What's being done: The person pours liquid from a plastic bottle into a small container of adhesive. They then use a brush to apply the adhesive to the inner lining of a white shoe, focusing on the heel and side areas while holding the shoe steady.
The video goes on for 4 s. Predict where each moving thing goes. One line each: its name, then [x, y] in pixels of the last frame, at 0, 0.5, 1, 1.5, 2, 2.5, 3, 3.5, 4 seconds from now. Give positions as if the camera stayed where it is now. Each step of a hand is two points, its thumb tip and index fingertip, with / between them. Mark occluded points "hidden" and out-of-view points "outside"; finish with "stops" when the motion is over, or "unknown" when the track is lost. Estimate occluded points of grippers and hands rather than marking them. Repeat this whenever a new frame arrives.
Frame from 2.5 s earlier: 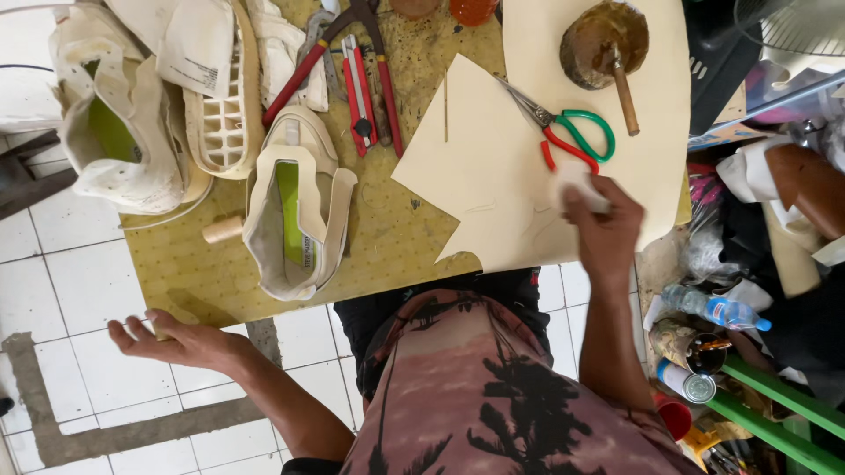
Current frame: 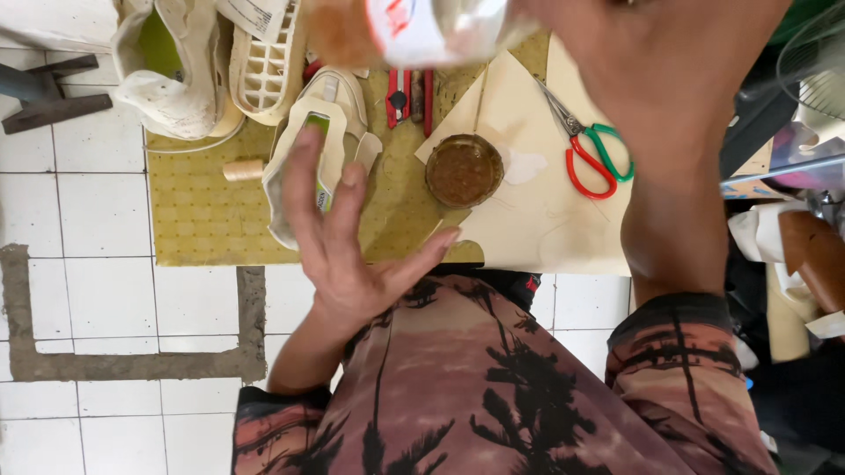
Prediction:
clear plastic bottle with red and white label: hidden [440, 306] [354, 198] [354, 164] [338, 147] [341, 134] [343, 124] [346, 123] [334, 128]
blue bottle cap: hidden [569, 283] [592, 152] [578, 174] [566, 169] [558, 172] [553, 173] [551, 174] [544, 171]
wooden-handled glue brush: hidden [601, 274] [639, 177] [638, 201] [619, 194] [606, 197] [599, 197] [596, 198] [590, 196]
left hand: [454, 229]/[354, 169] [441, 363]/[492, 274] [389, 232]/[428, 145] [392, 157]/[460, 125] [395, 147]/[454, 118] [408, 145]/[455, 121] [424, 143]/[448, 121] [427, 143]/[447, 123] [403, 140]/[444, 114]

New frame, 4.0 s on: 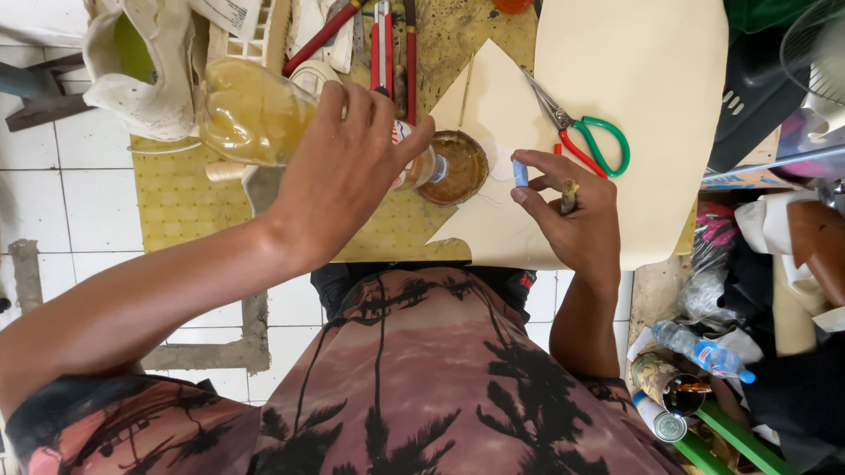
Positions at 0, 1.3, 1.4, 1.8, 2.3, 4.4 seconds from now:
clear plastic bottle with red and white label: [306, 129] [330, 153] [330, 152] [335, 150] [346, 148] hidden
blue bottle cap: [520, 173] [482, 182] [479, 182] [471, 178] [455, 172] hidden
wooden-handled glue brush: [568, 198] [536, 201] [532, 201] [521, 201] [491, 220] [529, 184]
left hand: [371, 144]/[414, 116] [334, 192]/[399, 119] [335, 192]/[400, 118] [335, 182]/[405, 116] [357, 198]/[407, 109] unknown
right hand: [517, 189]/[520, 156] [473, 199]/[483, 163] [468, 197]/[479, 169] [461, 189]/[473, 166] [453, 175]/[459, 162] [520, 194]/[516, 160]

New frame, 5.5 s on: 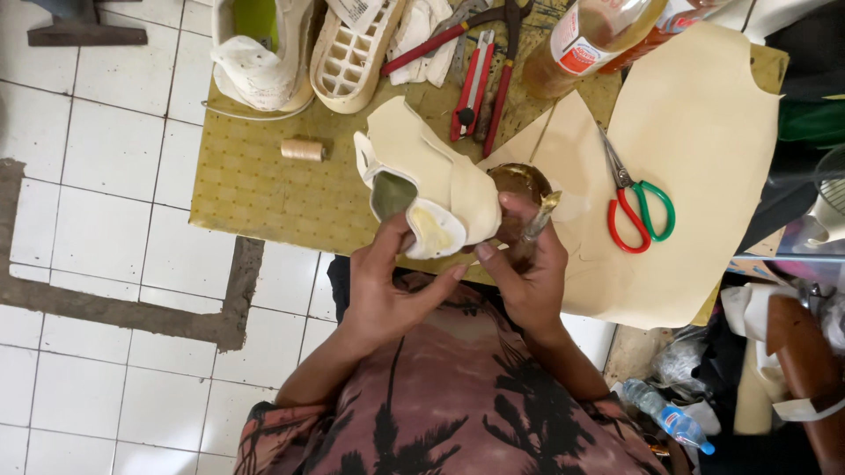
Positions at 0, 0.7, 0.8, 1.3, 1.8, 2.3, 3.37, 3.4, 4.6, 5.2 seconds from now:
wooden-handled glue brush: [536, 224] [618, 209] [610, 207] [598, 200] [661, 253] [586, 208] [591, 243] [588, 245] [560, 254] [553, 245]
white shoe upper with green insole: [425, 178] [377, 197] [366, 196] [405, 183] [456, 186] [434, 202] [424, 206] [425, 206] [420, 213] [413, 209]
small white fabric piece: [571, 205] [571, 205] [571, 205] [569, 196] [552, 242] [522, 232] [488, 232] [488, 232] [486, 254] [484, 255]
left hand: [461, 272]/[430, 215] [353, 284]/[357, 231] [331, 282]/[343, 232] [386, 285]/[397, 231] [433, 263]/[475, 229] [412, 259]/[468, 221] [466, 292]/[455, 212] [468, 292]/[456, 213] [485, 286]/[484, 280] [489, 281]/[472, 290]
right hand: [484, 243]/[503, 195] [598, 215]/[597, 209] [589, 212]/[593, 199] [579, 210]/[588, 202] [573, 244]/[604, 213] [532, 219]/[533, 200] [511, 243]/[516, 229] [510, 247]/[516, 232] [501, 250]/[507, 253] [503, 251]/[510, 262]

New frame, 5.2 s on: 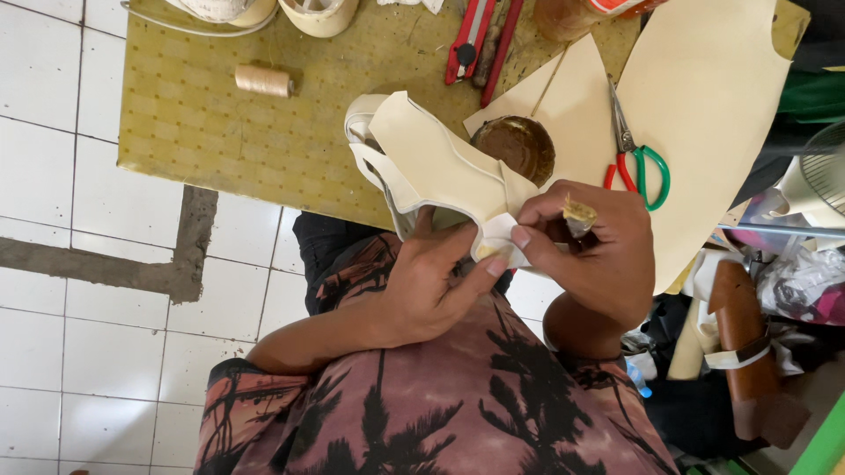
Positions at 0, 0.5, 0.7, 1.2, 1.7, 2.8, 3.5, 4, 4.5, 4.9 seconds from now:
wooden-handled glue brush: [578, 220] [557, 222] [551, 227] [617, 192] [574, 193] [621, 194] [601, 200] [676, 254] [591, 281] [596, 284]
white shoe upper with green insole: [436, 175] [433, 172] [431, 175] [433, 182] [420, 168] [415, 157] [431, 148] [433, 143] [425, 139] [424, 136]
small white fabric piece: [500, 230] [499, 231] [494, 235] [483, 244] [457, 232] [453, 213] [487, 199] [499, 197] stops
left hand: [500, 258]/[476, 266] [499, 252]/[465, 273] [492, 251]/[461, 276] [465, 249]/[430, 274] [438, 238]/[431, 252] [441, 237]/[423, 233] [471, 223]/[454, 213] [487, 213]/[454, 224] [472, 220]/[463, 209] [483, 215]/[465, 209]
right hand: [518, 224]/[526, 237] [501, 223]/[528, 246] [495, 227]/[520, 245] [634, 211]/[630, 195] [577, 227]/[579, 184] [602, 189]/[597, 185] [608, 195]/[595, 194] [684, 266]/[677, 258] [552, 270]/[565, 248] [556, 267]/[568, 250]

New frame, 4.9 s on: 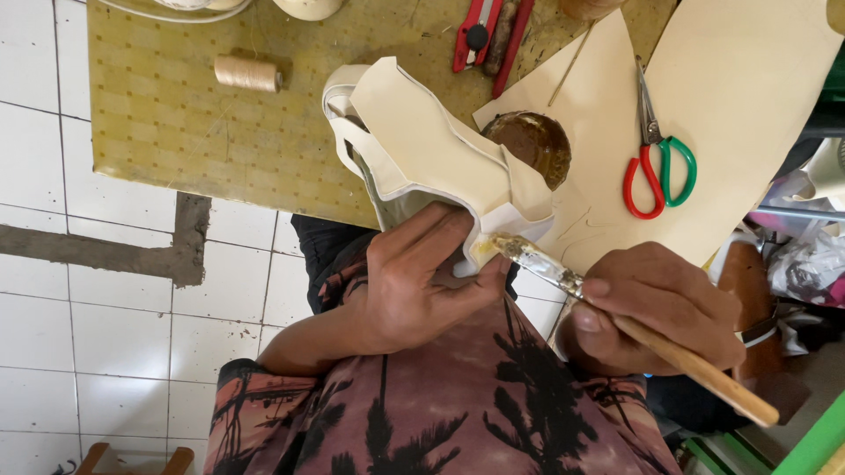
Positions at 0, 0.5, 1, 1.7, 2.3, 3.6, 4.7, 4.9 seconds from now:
wooden-handled glue brush: [623, 325] [613, 332] [630, 331] [613, 355] [618, 365] [617, 367] [674, 332] [663, 333]
left hand: [497, 247]/[477, 238] [487, 249]/[475, 239] [489, 249]/[476, 240] [480, 252]/[477, 239] [487, 254]/[482, 235] [491, 253]/[482, 234] [502, 258]/[485, 244] [500, 262]/[477, 247]
right hand: [578, 301]/[592, 283] [570, 309]/[588, 292] [576, 305]/[595, 289] [561, 323]/[576, 312] [561, 325]/[575, 315] [570, 321]/[575, 312] [602, 308]/[617, 286] [598, 311]/[611, 288]

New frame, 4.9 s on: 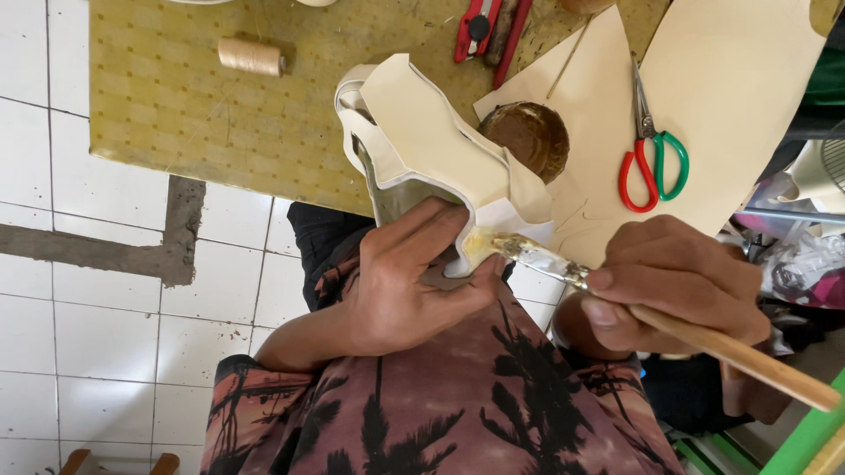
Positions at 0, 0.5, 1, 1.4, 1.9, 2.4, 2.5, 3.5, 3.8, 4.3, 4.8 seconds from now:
wooden-handled glue brush: [654, 317] [658, 308] [642, 290] [645, 286] [691, 302] [682, 308] [669, 307] [653, 169] [624, 175] [720, 274] [704, 317]
white shoe upper with green insole: [433, 154] [431, 156] [435, 158] [437, 160] [438, 161] [438, 160] [438, 160] [443, 143] [446, 149] [454, 162] [458, 161]
small white fabric piece: [507, 216] [502, 215] [498, 216] [493, 212] [496, 216] [496, 212] [495, 209] [479, 151] [493, 169] [509, 192] [513, 192]
left hand: [495, 249]/[473, 234] [495, 248]/[476, 239] [486, 258]/[466, 242] [485, 257]/[471, 239] [482, 257]/[467, 233] [481, 255]/[466, 242] [480, 257]/[468, 234] [454, 229]/[450, 194] [472, 239]/[466, 204] [492, 250]/[478, 241] [496, 251]/[485, 243]
right hand: [590, 296]/[604, 274] [585, 284]/[598, 271] [579, 273]/[589, 269] [581, 268]/[589, 258] [605, 276]/[611, 268] [597, 280]/[608, 269] [590, 276]/[599, 272] [620, 168]/[617, 170] [613, 173]/[608, 182] [690, 280]/[684, 256] [643, 290]/[730, 298]

